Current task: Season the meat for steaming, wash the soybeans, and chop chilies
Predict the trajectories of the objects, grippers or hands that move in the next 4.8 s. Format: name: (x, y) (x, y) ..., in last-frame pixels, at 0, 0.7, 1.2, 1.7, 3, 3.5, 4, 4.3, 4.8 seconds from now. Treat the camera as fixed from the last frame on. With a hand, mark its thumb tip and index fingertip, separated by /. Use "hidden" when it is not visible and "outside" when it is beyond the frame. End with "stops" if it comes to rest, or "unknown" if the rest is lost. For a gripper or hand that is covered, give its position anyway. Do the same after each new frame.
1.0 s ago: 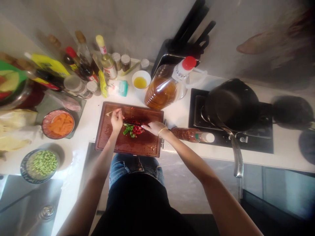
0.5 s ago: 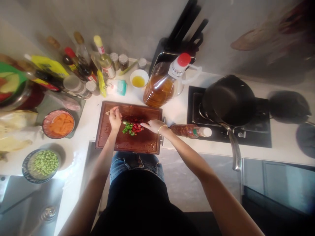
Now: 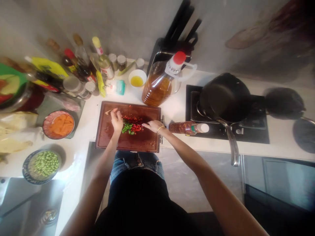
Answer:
left hand: (119, 112)/(117, 110) (116, 116)/(117, 115) (115, 112)/(115, 111) (118, 117)/(118, 116) (113, 108)/(114, 107) (115, 106)/(116, 104) (115, 108)/(115, 106) (117, 109)/(118, 107) (118, 111)/(118, 110)
right hand: (141, 125)/(148, 129) (142, 127)/(149, 131) (142, 125)/(150, 130) (143, 128)/(149, 130) (140, 121)/(148, 125) (141, 120)/(148, 124) (141, 122)/(148, 127) (152, 127)/(151, 128) (142, 126)/(148, 130)

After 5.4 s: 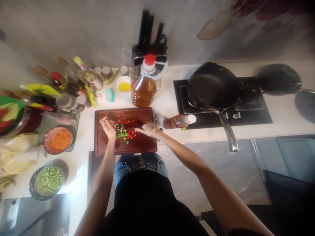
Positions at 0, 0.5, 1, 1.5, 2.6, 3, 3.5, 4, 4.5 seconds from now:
dark-bladed kitchen knife: (127, 128) (130, 130) (130, 131) (122, 137) (122, 132) (125, 131) (121, 129) (122, 128) (124, 132)
left hand: (106, 120)/(107, 118) (112, 121)/(113, 120) (113, 120)/(114, 119) (100, 131)/(103, 129) (101, 128)/(102, 126) (105, 128)/(106, 126) (101, 126)/(103, 124) (100, 124)/(103, 121) (102, 125)/(104, 124)
right hand: (134, 129)/(143, 133) (137, 132)/(145, 135) (138, 133)/(145, 136) (129, 136)/(140, 138) (129, 132)/(141, 135) (132, 132)/(142, 133) (127, 129)/(139, 131) (129, 128)/(139, 130) (131, 131)/(141, 133)

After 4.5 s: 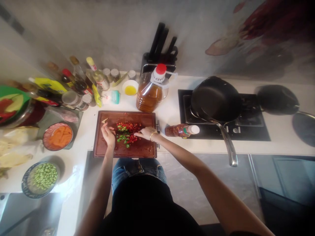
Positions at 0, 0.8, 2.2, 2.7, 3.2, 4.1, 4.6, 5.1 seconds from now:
dark-bladed kitchen knife: (126, 133) (126, 126) (129, 138) (128, 136) (125, 133) (122, 133) (126, 134) (127, 130)
left hand: (106, 124)/(108, 123) (108, 120)/(109, 119) (110, 130)/(111, 128) (109, 129)/(110, 127) (105, 125)/(106, 124) (103, 125)/(105, 124) (109, 124)/(110, 122) (111, 121)/(111, 119)
right hand: (134, 133)/(143, 137) (133, 126)/(142, 129) (137, 138)/(145, 141) (135, 138)/(144, 140) (133, 135)/(142, 138) (128, 135)/(139, 139) (133, 135)/(142, 140) (135, 131)/(144, 135)

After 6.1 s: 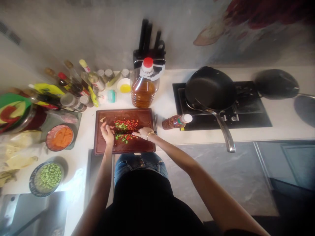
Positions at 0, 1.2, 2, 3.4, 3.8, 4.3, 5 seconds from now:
dark-bladed kitchen knife: (124, 132) (129, 137) (126, 128) (129, 122) (125, 129) (126, 125) (122, 139)
left hand: (107, 124)/(106, 123) (111, 131)/(112, 129) (108, 124)/(108, 122) (115, 111)/(115, 110) (111, 118)/(111, 117) (110, 116)/(110, 114) (106, 127)/(106, 126)
right hand: (132, 134)/(141, 137) (137, 138)/(146, 140) (134, 131)/(144, 134) (137, 124)/(144, 130) (133, 130)/(142, 135) (133, 126)/(142, 131) (130, 141)/(137, 148)

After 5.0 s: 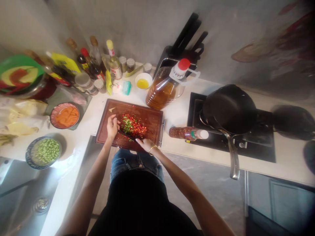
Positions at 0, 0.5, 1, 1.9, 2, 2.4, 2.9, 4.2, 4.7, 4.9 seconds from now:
dark-bladed kitchen knife: (128, 134) (136, 128) (135, 128) (133, 132) (134, 131) (135, 124) (135, 121) (138, 113) (141, 115) (139, 116)
left hand: (116, 118)/(116, 116) (124, 110)/(124, 109) (122, 112)/(123, 111) (121, 115)/(121, 114) (122, 115)/(122, 114) (122, 107)/(122, 107) (119, 106)/(121, 106) (123, 101)/(123, 100) (128, 100)/(129, 100) (126, 102)/(127, 102)
right hand: (136, 139)/(140, 147) (144, 133)/(149, 139) (142, 133)/(147, 139) (141, 135)/(145, 142) (142, 134)/(147, 141) (141, 128)/(147, 134) (143, 125)/(149, 132) (146, 118)/(153, 124) (148, 118)/(153, 125) (146, 120)/(152, 127)

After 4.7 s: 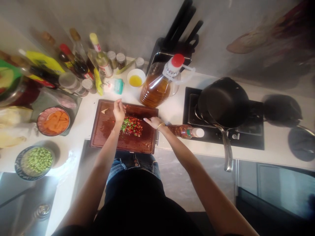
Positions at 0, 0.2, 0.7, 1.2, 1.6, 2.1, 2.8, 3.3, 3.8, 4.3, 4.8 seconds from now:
dark-bladed kitchen knife: (135, 115) (133, 117) (136, 122) (134, 126) (134, 129) (136, 120) (133, 126) (128, 128) (131, 121) (136, 117) (129, 124)
left hand: (120, 101)/(121, 101) (119, 103)/(120, 103) (125, 107)/(125, 105) stops
right hand: (143, 118)/(149, 124) (141, 121)/(148, 127) (142, 126)/(147, 133) (140, 132)/(145, 138) (141, 132)/(144, 139) (142, 126)/(147, 133) (139, 131)/(144, 136) (134, 132)/(140, 137) (137, 128)/(141, 136) (141, 122)/(146, 128) (138, 130)/(143, 138)

